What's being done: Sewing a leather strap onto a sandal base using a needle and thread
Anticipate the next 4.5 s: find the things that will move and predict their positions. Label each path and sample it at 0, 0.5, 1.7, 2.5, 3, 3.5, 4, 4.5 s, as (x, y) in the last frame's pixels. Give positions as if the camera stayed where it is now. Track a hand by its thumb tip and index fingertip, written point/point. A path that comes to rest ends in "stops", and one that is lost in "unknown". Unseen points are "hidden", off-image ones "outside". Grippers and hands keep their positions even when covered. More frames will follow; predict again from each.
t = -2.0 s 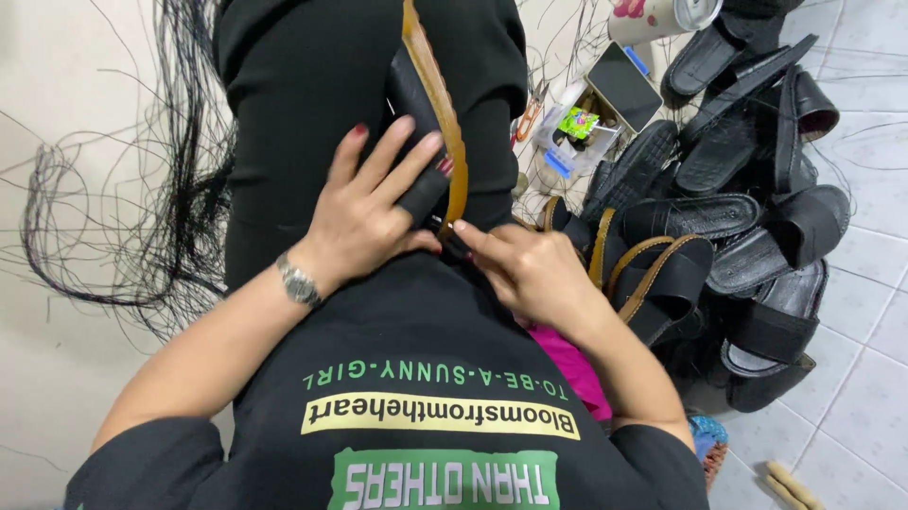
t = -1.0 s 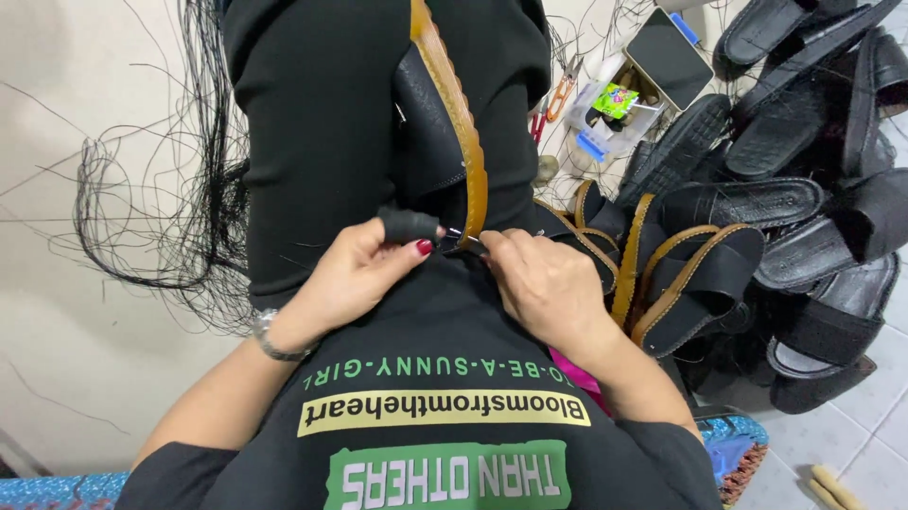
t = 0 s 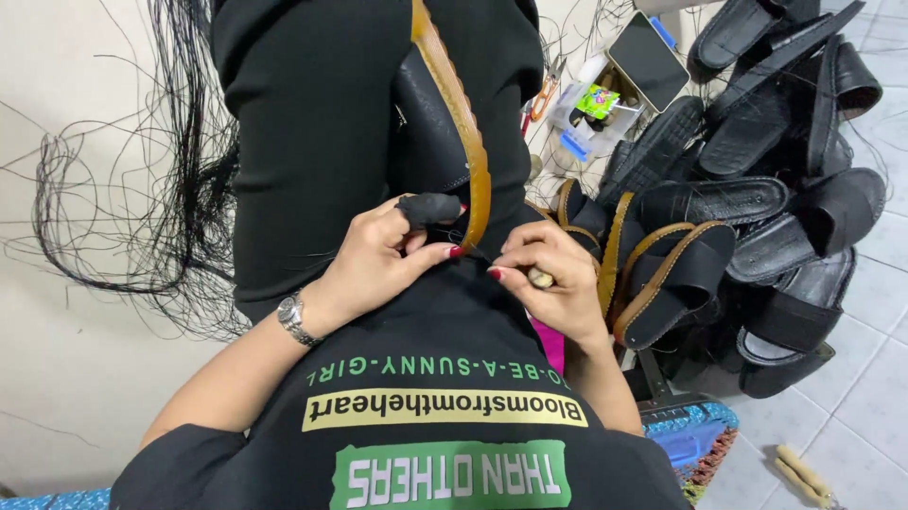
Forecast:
black sandal with tan sole: (448, 127) (465, 131) (433, 107) (451, 105) (444, 112) (444, 112) (457, 106) (449, 110)
wooden-handled stitching awl: (536, 276) (563, 243) (481, 205) (513, 237) (460, 323) (516, 235) (518, 234) (484, 224)
black stitching thread: (480, 258) (505, 241) hidden (456, 226) (429, 234) (394, 217) (308, 210) (362, 226)
left hand: (457, 243)/(453, 221) (468, 231)/(456, 229) (463, 256)/(419, 252) (427, 179)/(403, 198) (381, 215)/(405, 214) (402, 230)/(328, 95) (455, 217)/(434, 174) (452, 231)/(432, 180)
right hand: (490, 273)/(494, 265) (525, 247)/(544, 261) (455, 192)/(468, 137) (470, 223)/(471, 234) (461, 320)/(440, 304) (509, 248)/(477, 213) (523, 252)/(493, 198) (490, 241)/(475, 208)

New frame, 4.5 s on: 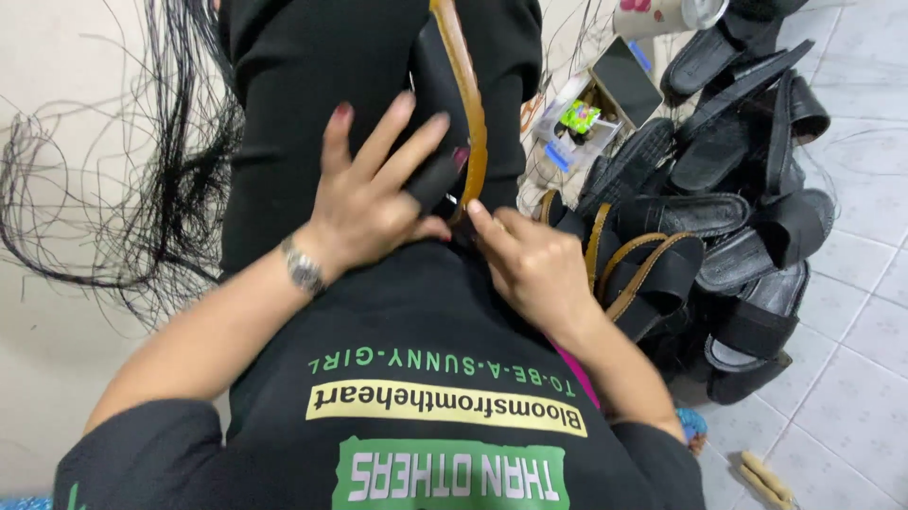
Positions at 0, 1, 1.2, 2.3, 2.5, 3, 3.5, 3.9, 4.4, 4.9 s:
wooden-handled stitching awl: (482, 221) (547, 298) (546, 286) (747, 267) (758, 245) (493, 253) (506, 252) (518, 231) (512, 230) (476, 210)
black stitching thread: (359, 218) (483, 258) (478, 257) (379, 195) (369, 200) (442, 242) (449, 230) (392, 204) (280, 205) (294, 216)
left hand: (450, 227)/(432, 175) (440, 241)/(445, 209) (447, 238)/(446, 213) (222, 139)/(193, 177) (228, 166)/(212, 154) (417, 212)/(386, 241) (434, 196)/(392, 218) (125, 99)/(114, 100) (436, 227)/(427, 175) (450, 214)/(425, 176)
right hand: (487, 238)/(474, 205) (519, 302)/(516, 253) (495, 292)/(499, 289) (738, 221)/(755, 228) (724, 208)/(762, 184) (454, 241)/(458, 252) (467, 243)/(467, 249) (509, 255)/(479, 209) (514, 246)/(481, 197) (498, 235)/(473, 202)

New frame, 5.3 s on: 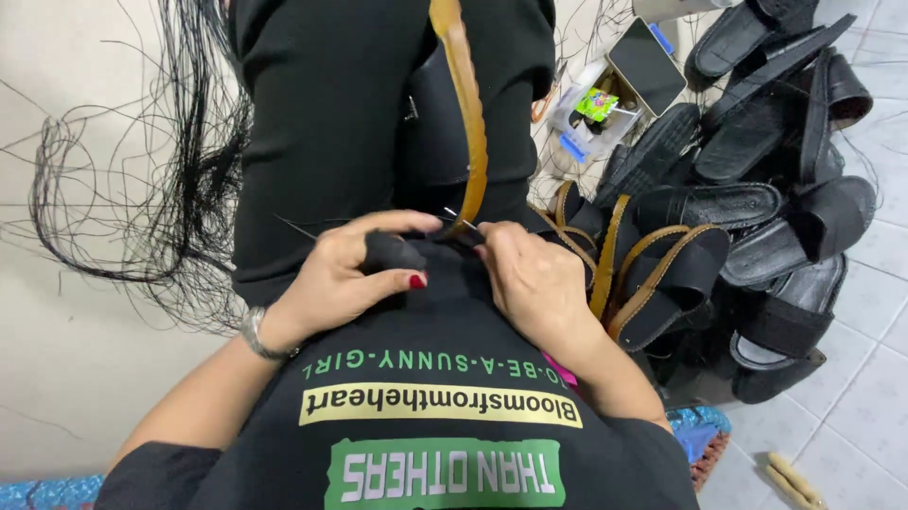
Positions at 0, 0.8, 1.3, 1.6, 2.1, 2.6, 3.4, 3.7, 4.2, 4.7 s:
wooden-handled stitching awl: (475, 228) (544, 281) (558, 237) (496, 283) (752, 248) (496, 258) (510, 242) (516, 235) (501, 230) (468, 217)
black stitching thread: (309, 235) (476, 251) (489, 228) (437, 241) (378, 205) (445, 248) (358, 193) (382, 211) (305, 186) (366, 205)
left hand: (423, 272)/(422, 259) (454, 236)/(432, 241) (456, 222)/(429, 229) (420, 230)/(409, 253) (190, 157)/(165, 160) (430, 230)/(397, 247) (233, 151)/(209, 138) (309, 168)/(191, 83) (444, 225)/(416, 197) (438, 225)/(406, 192)
right hand: (478, 250)/(477, 227) (506, 280)/(502, 269) (526, 242)/(531, 242) (469, 267)/(454, 251) (722, 210)/(736, 203) (459, 244)/(461, 255) (519, 305)/(490, 275) (510, 250)/(476, 211) (504, 251)/(476, 210) (482, 237)/(477, 215)

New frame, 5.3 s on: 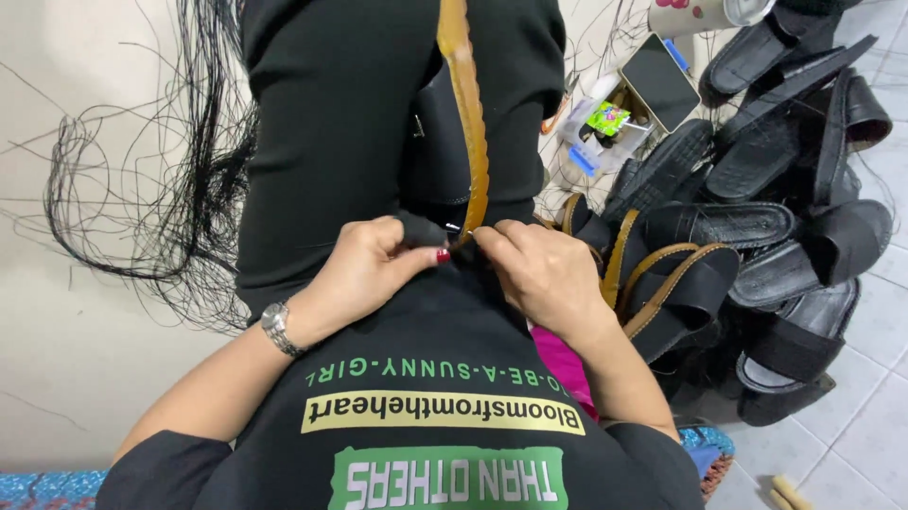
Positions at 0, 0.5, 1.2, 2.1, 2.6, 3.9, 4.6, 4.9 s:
black sandal with tan sole: (458, 122) (438, 128) (447, 135) (455, 132) (442, 129) (445, 119) (445, 133) (445, 133)
wooden-handled stitching awl: (474, 235) (463, 238) (534, 287) (541, 260) (688, 281) (506, 230) (511, 238) (514, 242)
black stitching thread: (443, 238) (443, 245) (493, 266) (468, 248) (372, 201) (451, 222) (371, 212) (363, 204)
left hand: (442, 254)/(431, 252) (442, 247)/(435, 234) (434, 278)/(445, 240) (437, 233)/(431, 243) (278, 172)/(262, 191) (428, 208)/(403, 223) (302, 172)/(283, 180) (245, 175)/(165, 170)
right hand: (497, 244)/(477, 230) (486, 257)/(469, 232) (552, 322)/(529, 264) (512, 260)/(497, 260) (683, 235)/(692, 237) (467, 212)/(468, 226) (519, 324)/(483, 306) (509, 260)/(476, 221)

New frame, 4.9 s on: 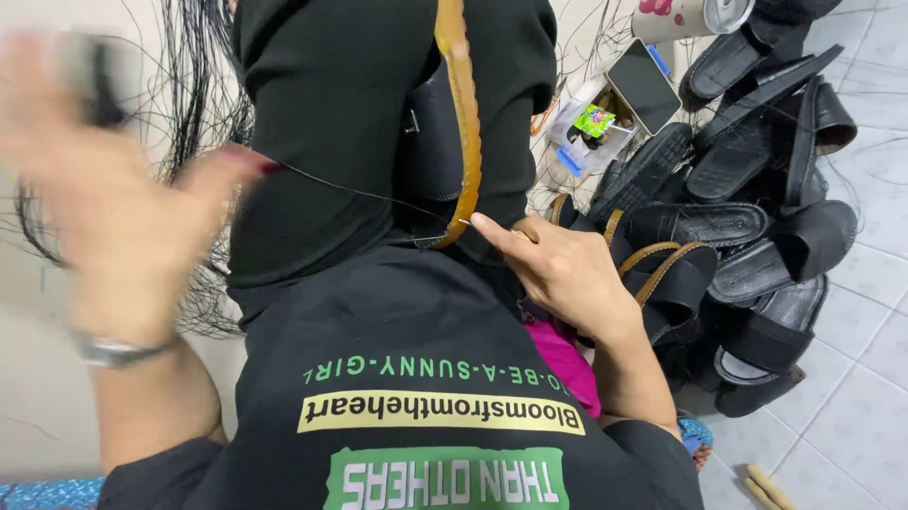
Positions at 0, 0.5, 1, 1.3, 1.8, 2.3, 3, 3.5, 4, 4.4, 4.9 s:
wooden-handled stitching awl: (515, 235) (507, 234) (465, 221) (471, 227) (518, 255) (470, 230) (536, 277) (546, 259) (558, 255) (650, 220) (566, 228)
black stitching thread: (362, 193) (290, 240) (336, 221) (370, 207) (452, 249) (446, 227) (500, 258) (487, 246) (488, 255) (507, 242) (497, 218)
left hand: (240, 159)/(157, 150) (439, 229)/(422, 190) (438, 233)/(418, 182) (422, 279)/(435, 269) (433, 250)/(428, 248) (438, 239)/(432, 234) (444, 281)/(447, 239) (455, 237)/(446, 209) (462, 235)/(423, 184) (449, 229)/(419, 222) (426, 226)/(404, 236)
right hand: (509, 253)/(478, 212) (513, 256)/(481, 204) (484, 242)/(464, 207) (481, 238)/(477, 219) (523, 260)/(486, 232) (488, 243)/(478, 223) (574, 314)/(539, 249) (496, 270)/(502, 263) (523, 260)/(525, 262) (633, 206)/(637, 201) (529, 220)/(532, 202)

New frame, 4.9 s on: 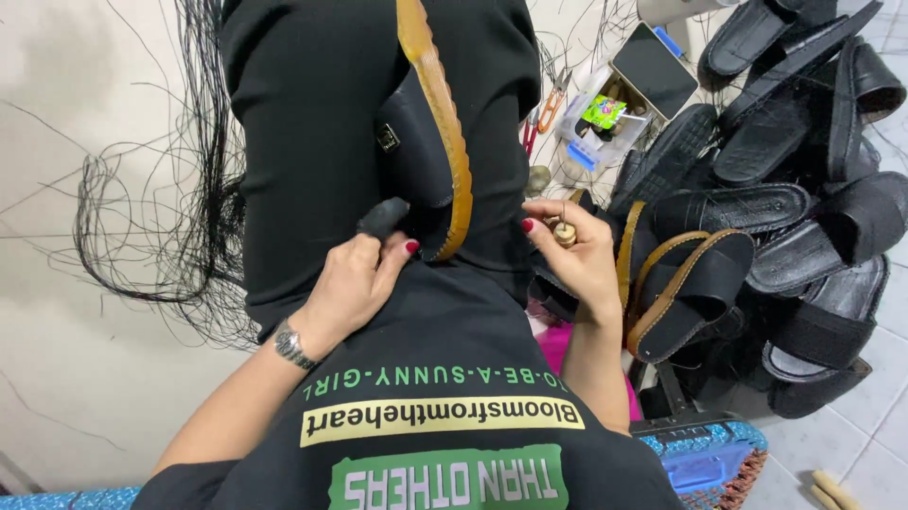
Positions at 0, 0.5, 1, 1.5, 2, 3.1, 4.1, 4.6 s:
black sandal with tan sole: (431, 133) (436, 133) (434, 130) (423, 129) (424, 118) (398, 137) (398, 143) (396, 147)
wooden-handled stitching awl: (563, 231) (557, 235) (536, 232) (486, 247) (500, 228) (410, 235) (398, 238) (390, 234)
black stitching thread: (490, 227) (485, 237) (472, 241) (435, 240) (433, 232) hidden (273, 236) (278, 258)
left hand: (416, 241)/(397, 252) (418, 260)/(385, 268) (413, 282)/(407, 308) (415, 227)/(380, 257) (369, 234)/(342, 253) (403, 246)/(370, 255) (393, 255)/(369, 247) (384, 256)/(364, 252)
right hand: (524, 226)/(526, 208) (511, 227)/(513, 212) (498, 227)/(497, 213) (448, 236)/(447, 241) (468, 223)/(465, 221) (431, 247)/(394, 220) (409, 249)/(378, 223) (402, 248)/(381, 225)

